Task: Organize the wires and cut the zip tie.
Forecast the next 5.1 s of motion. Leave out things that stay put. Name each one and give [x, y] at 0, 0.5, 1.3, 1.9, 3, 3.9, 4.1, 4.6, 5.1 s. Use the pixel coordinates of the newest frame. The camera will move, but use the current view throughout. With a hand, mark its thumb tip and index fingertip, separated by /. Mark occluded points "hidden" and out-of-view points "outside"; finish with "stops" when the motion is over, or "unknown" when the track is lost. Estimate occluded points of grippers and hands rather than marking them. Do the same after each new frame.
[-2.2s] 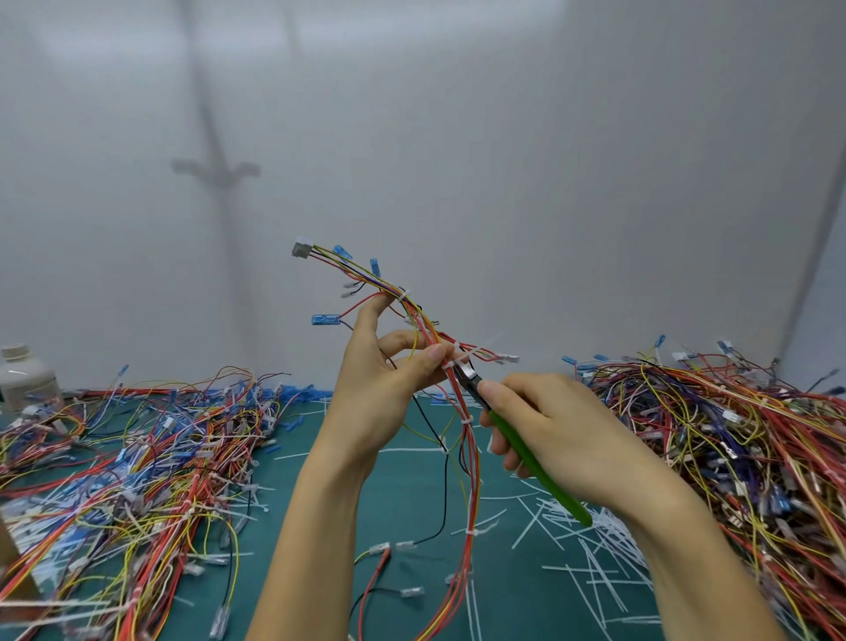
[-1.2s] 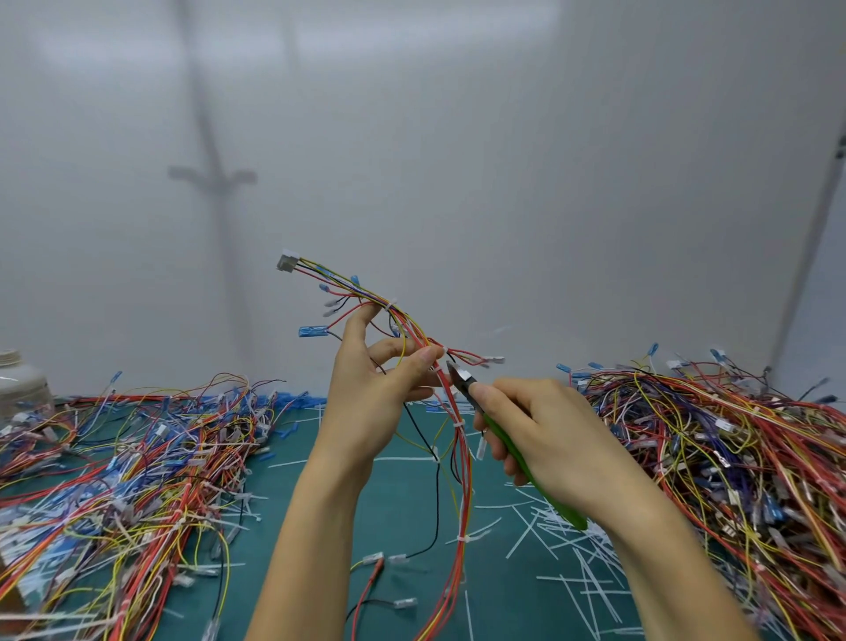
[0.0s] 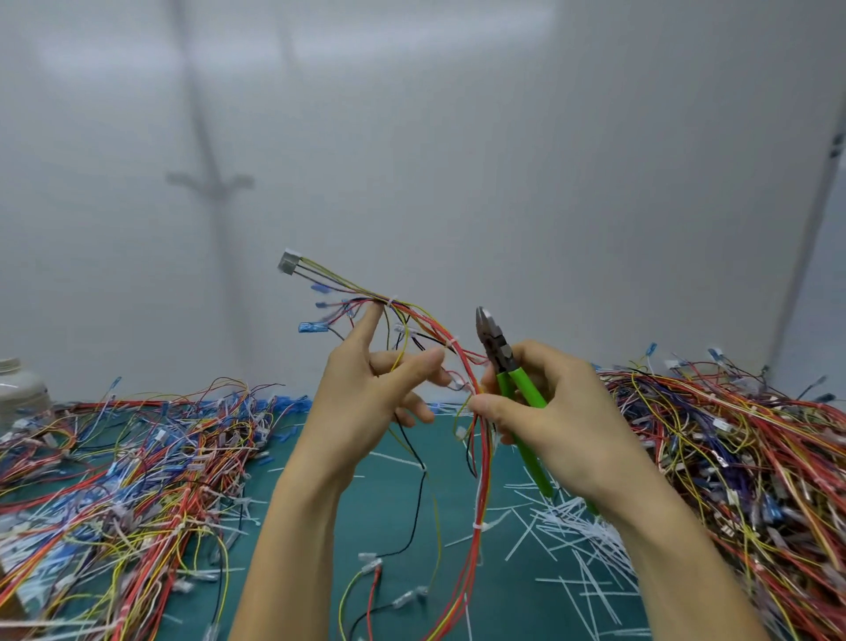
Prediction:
multicolored wire harness: [468, 373] [467, 360] [470, 370] [464, 371] [441, 379] [449, 383] [450, 385] [449, 389] [485, 369]
green-handled wire cutters: [516, 385] [513, 371] [532, 363] [536, 362] [489, 418] [492, 424] [491, 432] [493, 405] [529, 381]
left hand: [439, 347]/[380, 289] [454, 387]/[401, 296] [476, 369]/[413, 269] [480, 367]/[435, 284] [431, 351]/[412, 292] [437, 355]/[421, 297] [438, 355]/[419, 304] [423, 363]/[406, 312] [424, 350]/[367, 309]
right hand: [467, 398]/[483, 385] [459, 359]/[487, 365] [497, 352]/[498, 351] [497, 360]/[507, 350] [470, 363]/[469, 419] [468, 364]/[472, 422] [472, 367]/[471, 425] [441, 408]/[458, 409] [474, 373]/[489, 369]

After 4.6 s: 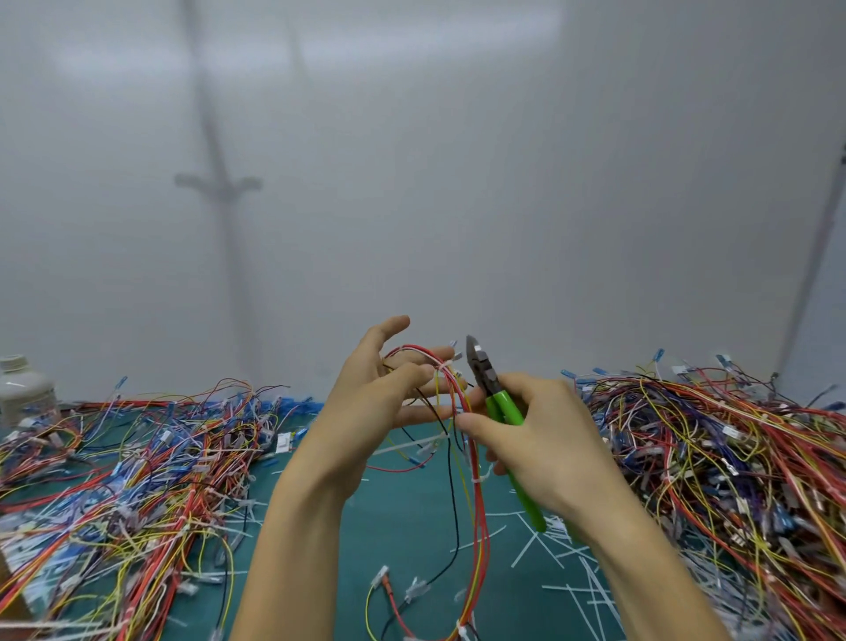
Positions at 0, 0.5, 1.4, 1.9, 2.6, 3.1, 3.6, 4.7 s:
multicolored wire harness: [457, 394] [494, 373] [514, 396] [511, 394] [496, 400] [468, 408] [449, 413] [447, 417]
green-handled wire cutters: [502, 410] [539, 387] [561, 379] [546, 381] [532, 382] [504, 395] [499, 417] [503, 428]
left hand: [431, 367]/[415, 315] [433, 354]/[375, 312] [431, 407]/[421, 427] [441, 347]/[471, 352] [466, 359]/[475, 377] [458, 347]/[468, 363] [451, 352]/[460, 359] [460, 355]/[480, 358]
right hand: [449, 413]/[467, 413] [483, 378]/[498, 374] [512, 364]/[527, 366] [496, 370]/[517, 373] [481, 374]/[502, 375] [465, 389]/[475, 391] [490, 368]/[479, 425] [482, 364]/[482, 430]

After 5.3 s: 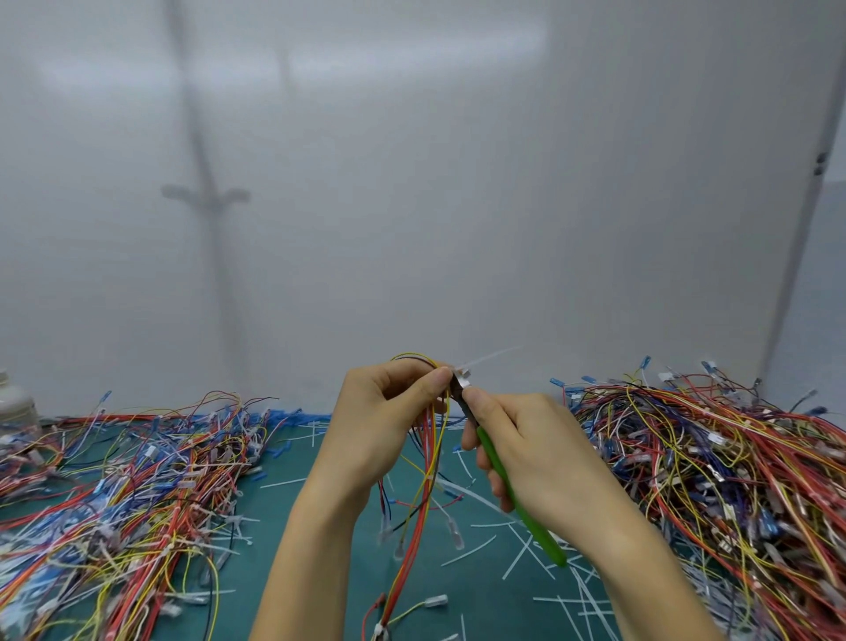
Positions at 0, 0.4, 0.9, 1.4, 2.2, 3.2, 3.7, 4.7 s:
multicolored wire harness: [431, 430] [414, 423] [422, 418] [407, 417] [454, 404] [441, 419] [432, 410] [449, 414]
green-handled wire cutters: [489, 447] [505, 434] [483, 427] [494, 418] [540, 389] [527, 398] [483, 434] [481, 452]
left hand: [447, 368]/[461, 382] [418, 358]/[430, 364] [380, 343]/[381, 376] [392, 356]/[411, 352] [379, 393]/[394, 442] [449, 390]/[466, 395] [432, 373]/[444, 372] [445, 379]/[461, 374]
right hand: [465, 381]/[467, 449] [479, 362]/[477, 428] [427, 429]/[461, 443] [447, 428]/[465, 425] [496, 383]/[513, 389] [481, 381]/[499, 394] [468, 386]/[464, 448] [468, 382]/[459, 448]

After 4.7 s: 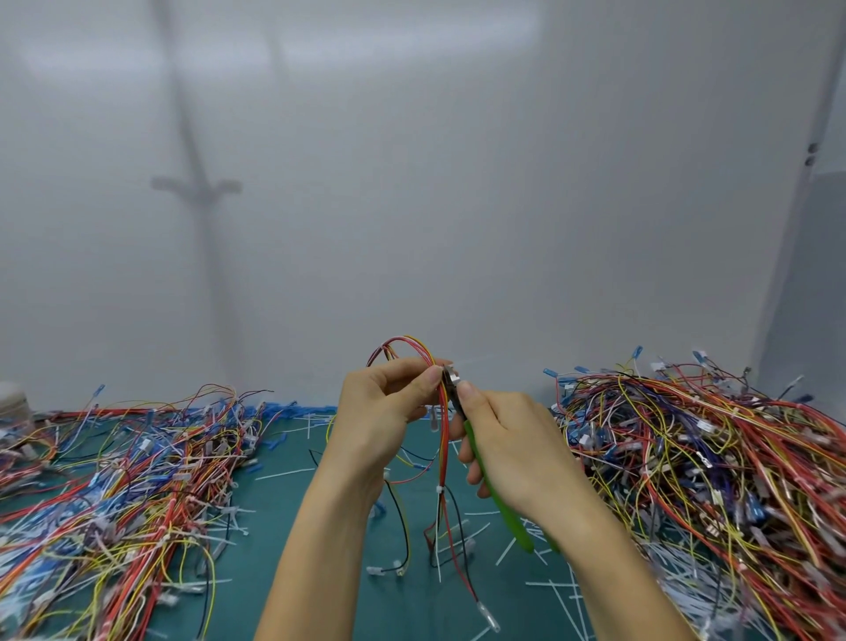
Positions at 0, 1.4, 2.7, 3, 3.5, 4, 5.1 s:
multicolored wire harness: [442, 403] [378, 353] [367, 334] [371, 333] [375, 331] [378, 332] [382, 376]
green-handled wire cutters: [473, 440] [495, 414] [469, 421] [462, 422] [464, 422] [470, 441] [502, 555]
left hand: [438, 369]/[453, 364] [398, 349]/[413, 354] [415, 370]/[387, 342] [430, 374]/[401, 345] [439, 376]/[407, 346] [435, 381]/[407, 347] [408, 414]/[404, 380]
right hand: [460, 371]/[452, 436] [457, 418]/[464, 433] [456, 380]/[451, 430] [446, 384]/[454, 436] [443, 381]/[456, 434] [444, 381]/[453, 441] [470, 488]/[495, 482]

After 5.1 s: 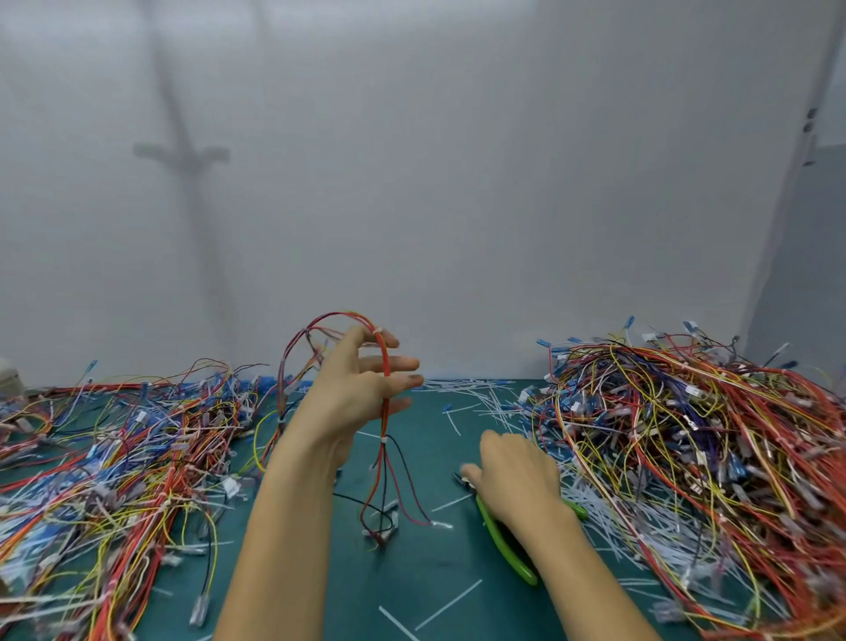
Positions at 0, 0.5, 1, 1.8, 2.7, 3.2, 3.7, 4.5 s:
multicolored wire harness: [377, 344] [475, 397] [412, 413] [490, 368] [548, 364] [538, 361] [493, 366] [424, 362]
left hand: [403, 381]/[398, 347] [430, 449]/[483, 453] [388, 326]/[411, 339] [477, 365]/[487, 361] [438, 387]/[473, 398] [508, 408]/[509, 379] [481, 329]/[478, 327] [423, 319]/[421, 296]
right hand: [464, 453]/[488, 448] [471, 344]/[451, 372] [428, 446]/[423, 431] [498, 314]/[496, 322] [569, 281]/[543, 283] [555, 285]/[543, 289] [492, 305]/[503, 314] [492, 330]/[472, 334]

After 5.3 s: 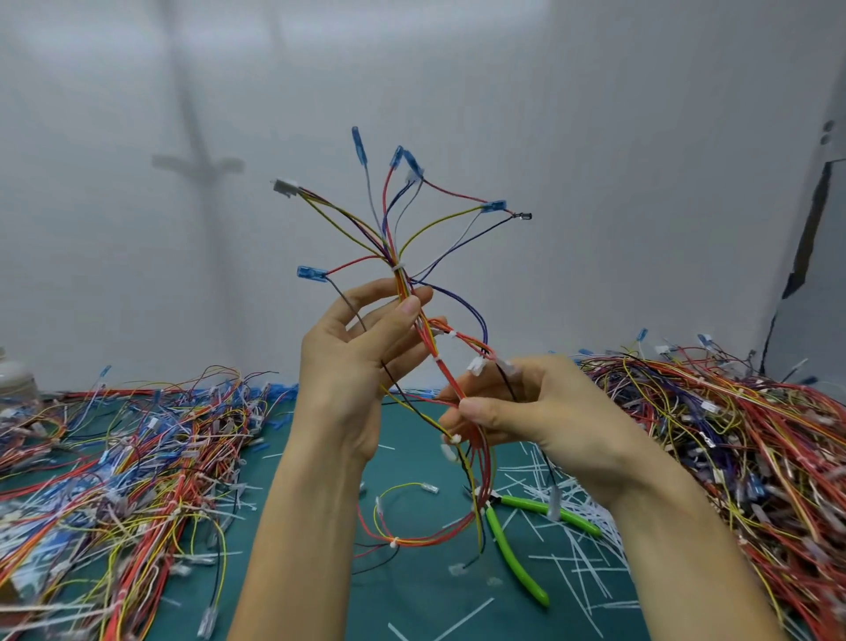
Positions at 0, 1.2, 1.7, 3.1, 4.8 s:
multicolored wire harness: [439, 363] [492, 362] [479, 375] [393, 336] [578, 505]
left hand: [418, 301]/[404, 284] [426, 324]/[446, 320] [441, 332]/[447, 324] [369, 312]/[378, 305] [552, 329]/[568, 339]
right hand: [457, 408]/[447, 399] [490, 355]/[481, 345] [467, 374]/[460, 365] [442, 434]/[437, 407] [509, 298]/[509, 301]

